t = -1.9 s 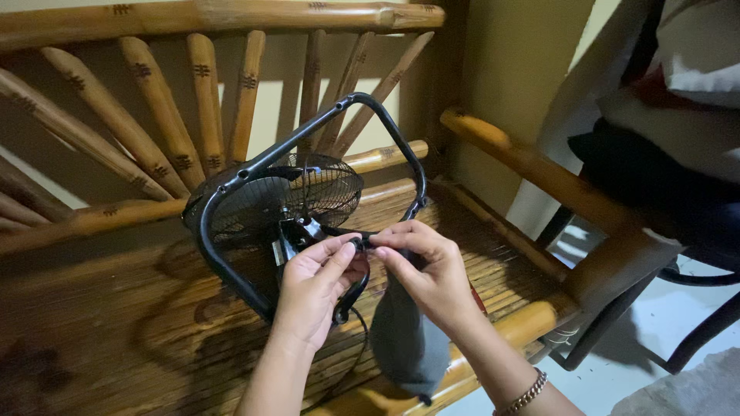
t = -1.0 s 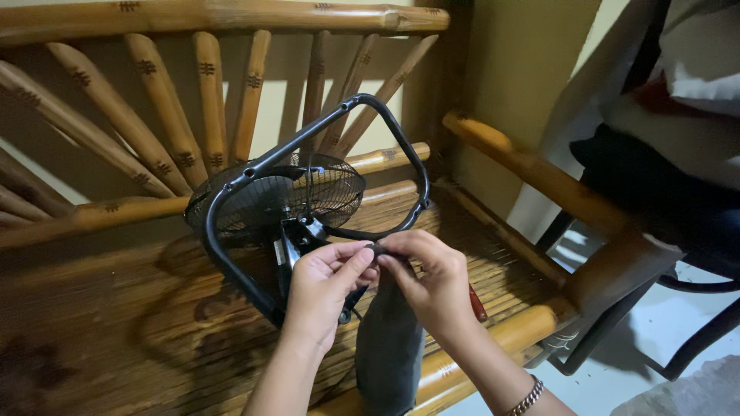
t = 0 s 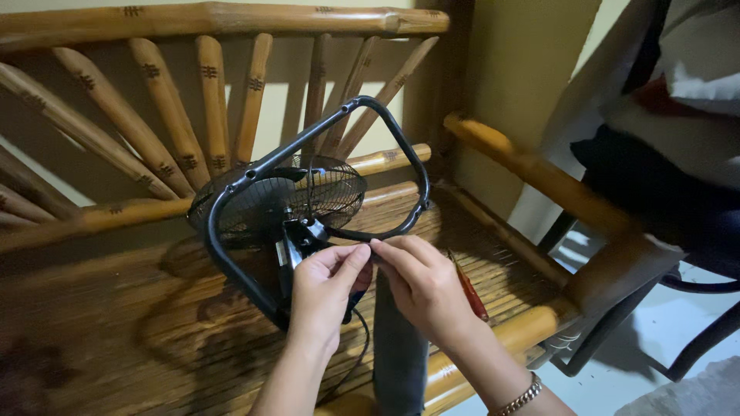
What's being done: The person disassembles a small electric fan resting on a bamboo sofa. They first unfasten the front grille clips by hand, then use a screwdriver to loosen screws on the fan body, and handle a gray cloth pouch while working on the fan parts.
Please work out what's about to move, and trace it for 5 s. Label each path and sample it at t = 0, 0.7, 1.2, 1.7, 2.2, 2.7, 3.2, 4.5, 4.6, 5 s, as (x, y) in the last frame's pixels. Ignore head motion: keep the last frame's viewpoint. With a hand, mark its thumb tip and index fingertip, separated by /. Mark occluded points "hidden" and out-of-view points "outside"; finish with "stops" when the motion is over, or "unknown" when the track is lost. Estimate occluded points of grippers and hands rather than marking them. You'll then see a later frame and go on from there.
gray cloth pouch: (399, 340) (395, 342) (416, 336) (384, 343) (415, 335) (395, 345) (413, 344) (405, 343) (407, 342) (395, 343)
left hand: (362, 250)/(370, 254) (378, 261)/(382, 243) (367, 258)/(373, 254) (379, 266)/(379, 247) (370, 257)/(375, 256) (380, 268)/(381, 259) (369, 258)/(373, 259) (369, 257)/(374, 258) (373, 254)/(375, 251) (384, 263)/(387, 245)
right hand: (379, 266)/(373, 243) (386, 259)/(379, 260) (389, 266)/(385, 248) (387, 255)/(381, 257) (392, 269)/(386, 250) (392, 270)/(385, 252) (387, 277)/(384, 259) (388, 279)/(379, 254) (384, 272)/(387, 251) (399, 253)/(390, 269)

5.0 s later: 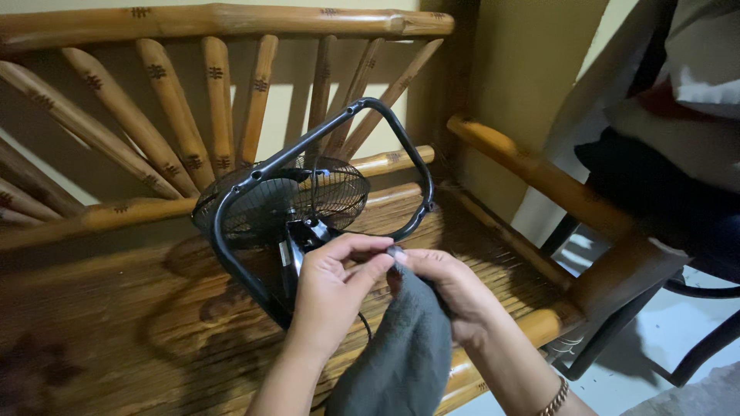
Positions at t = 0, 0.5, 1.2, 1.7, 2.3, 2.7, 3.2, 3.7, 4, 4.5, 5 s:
gray cloth pouch: (399, 343) (410, 323) (397, 341) (387, 338) (391, 331) (386, 336) (381, 326) (369, 329) (379, 326) (384, 326) (391, 342)
left hand: (388, 263)/(390, 245) (354, 249)/(363, 242) (363, 250)/(373, 240) (364, 255)/(373, 245) (359, 252)/(365, 249) (371, 257)/(379, 256) (361, 254)/(367, 252) (366, 253)/(369, 245) (367, 257)/(364, 246) (372, 265)/(361, 250) (372, 264)/(365, 249)
right hand: (402, 253)/(394, 269) (399, 252)/(397, 239) (396, 257)/(396, 269) (385, 259)/(382, 244) (397, 250)/(397, 228) (386, 256)/(388, 247) (392, 252)/(381, 228) (397, 234)/(387, 228) (375, 251)/(371, 232) (406, 238)/(403, 228) (426, 290)/(437, 287)

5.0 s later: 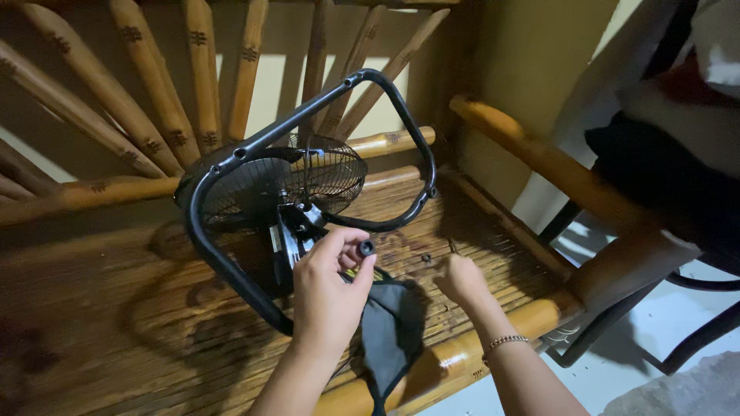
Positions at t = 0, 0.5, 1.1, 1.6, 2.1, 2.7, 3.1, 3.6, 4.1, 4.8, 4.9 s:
small black rubber foot: (365, 247) (359, 249) (360, 249) (359, 247) (356, 247) (357, 246) (363, 244) (368, 246) (355, 233) hidden hidden
small metal screw: hidden hidden (418, 217) (370, 249) (363, 253) (360, 247) hidden hidden hidden (311, 183) (315, 173)
left hand: (372, 255)/(365, 239) (367, 258)/(361, 238) (366, 261)/(361, 238) (363, 259)/(362, 231) (356, 260)/(351, 234) (359, 257)/(356, 233) (358, 251)/(362, 236) (370, 259)/(369, 236) (351, 242)/(352, 226) (249, 188)/(256, 169) (261, 192)/(268, 173)
right hand: (426, 280)/(438, 277) (451, 295)/(451, 294) (421, 223)/(417, 223) (378, 253)/(373, 244) (367, 258)/(369, 252) (364, 257)/(371, 246) (367, 256)/(372, 252) (377, 251)/(375, 243) (364, 246)/(365, 231) (316, 186)/(313, 177) (322, 179)/(318, 169)

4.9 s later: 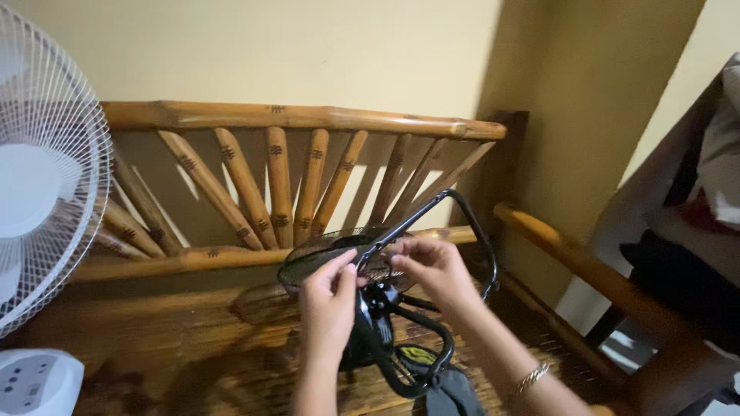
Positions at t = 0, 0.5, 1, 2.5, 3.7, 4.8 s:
black electric fan: (363, 294) (380, 298) (384, 292) (416, 295) (412, 286) (426, 284)
small black rubber foot: hidden hidden (467, 282) (539, 329) (549, 329) (546, 322)
small metal screw: (390, 255) (434, 260) (473, 282) (541, 328) hidden hidden
left hand: (352, 266)/(355, 252) (421, 282)/(412, 256) (458, 287)/(463, 266) (530, 321)/(535, 309) (549, 327)/(546, 316) (552, 324)/(548, 313)
right hand: (395, 260)/(392, 252) (439, 264)/(437, 258) (478, 284)/(475, 280) (546, 329)/(538, 324) (559, 336)/(555, 331) (554, 334)/(552, 328)

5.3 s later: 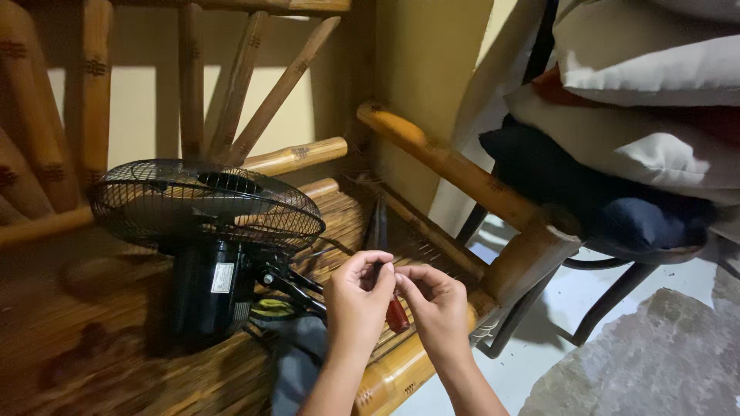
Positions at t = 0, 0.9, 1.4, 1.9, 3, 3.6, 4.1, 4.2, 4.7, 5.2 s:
black electric fan: (222, 250) (234, 246) (228, 249) (220, 244) outside outside outside outside outside outside
small black rubber foot: hidden hidden hidden hidden (219, 288) (188, 298) (185, 302) (178, 303) (185, 304) (187, 303)
red-handled screwdriver: (395, 312) (395, 312) (395, 312) (395, 312) hidden (355, 258) (332, 298) (326, 300) (323, 296) (327, 292)
left hand: (390, 265)/(390, 260) (393, 274)/(396, 271) (393, 272)/(392, 270) (387, 269)/(386, 262) (225, 291)/(222, 275) (200, 303)/(195, 288) (186, 307)/(185, 287) (184, 304)/(182, 286) (193, 308)/(189, 292) (192, 309)/(188, 292)
right hand: (397, 278)/(393, 275) (425, 289)/(404, 267) (421, 289)/(398, 268) (413, 263)/(398, 248) (353, 281)/(367, 257) (362, 283)/(363, 269) (361, 310)/(356, 287) (360, 311)/(352, 286) (355, 305)/(348, 285) (366, 302)/(351, 278)

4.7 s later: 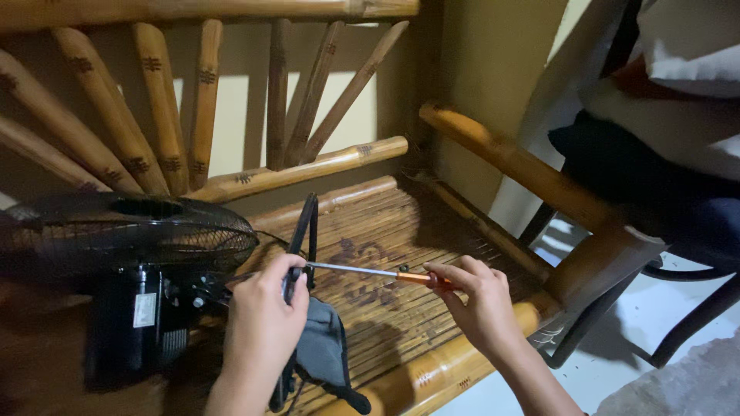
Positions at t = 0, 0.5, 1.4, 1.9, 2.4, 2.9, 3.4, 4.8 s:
black electric fan: (145, 277) (134, 275) (132, 273) (136, 272) (134, 274) (130, 275) stops
left hand: (304, 275)/(300, 261) (301, 276)/(298, 261) (301, 275)/(297, 259) (304, 272)/(297, 258) (304, 273)/(298, 257) (304, 274)/(297, 259) (302, 273)/(297, 255) (292, 268)/(287, 249)
right hand: (435, 287)/(428, 268) (445, 285)/(432, 262) (447, 276)/(432, 252) (449, 275)/(433, 251) (446, 273)/(429, 247) (448, 270)/(433, 245) (438, 285)/(436, 262) (445, 284)/(442, 260)

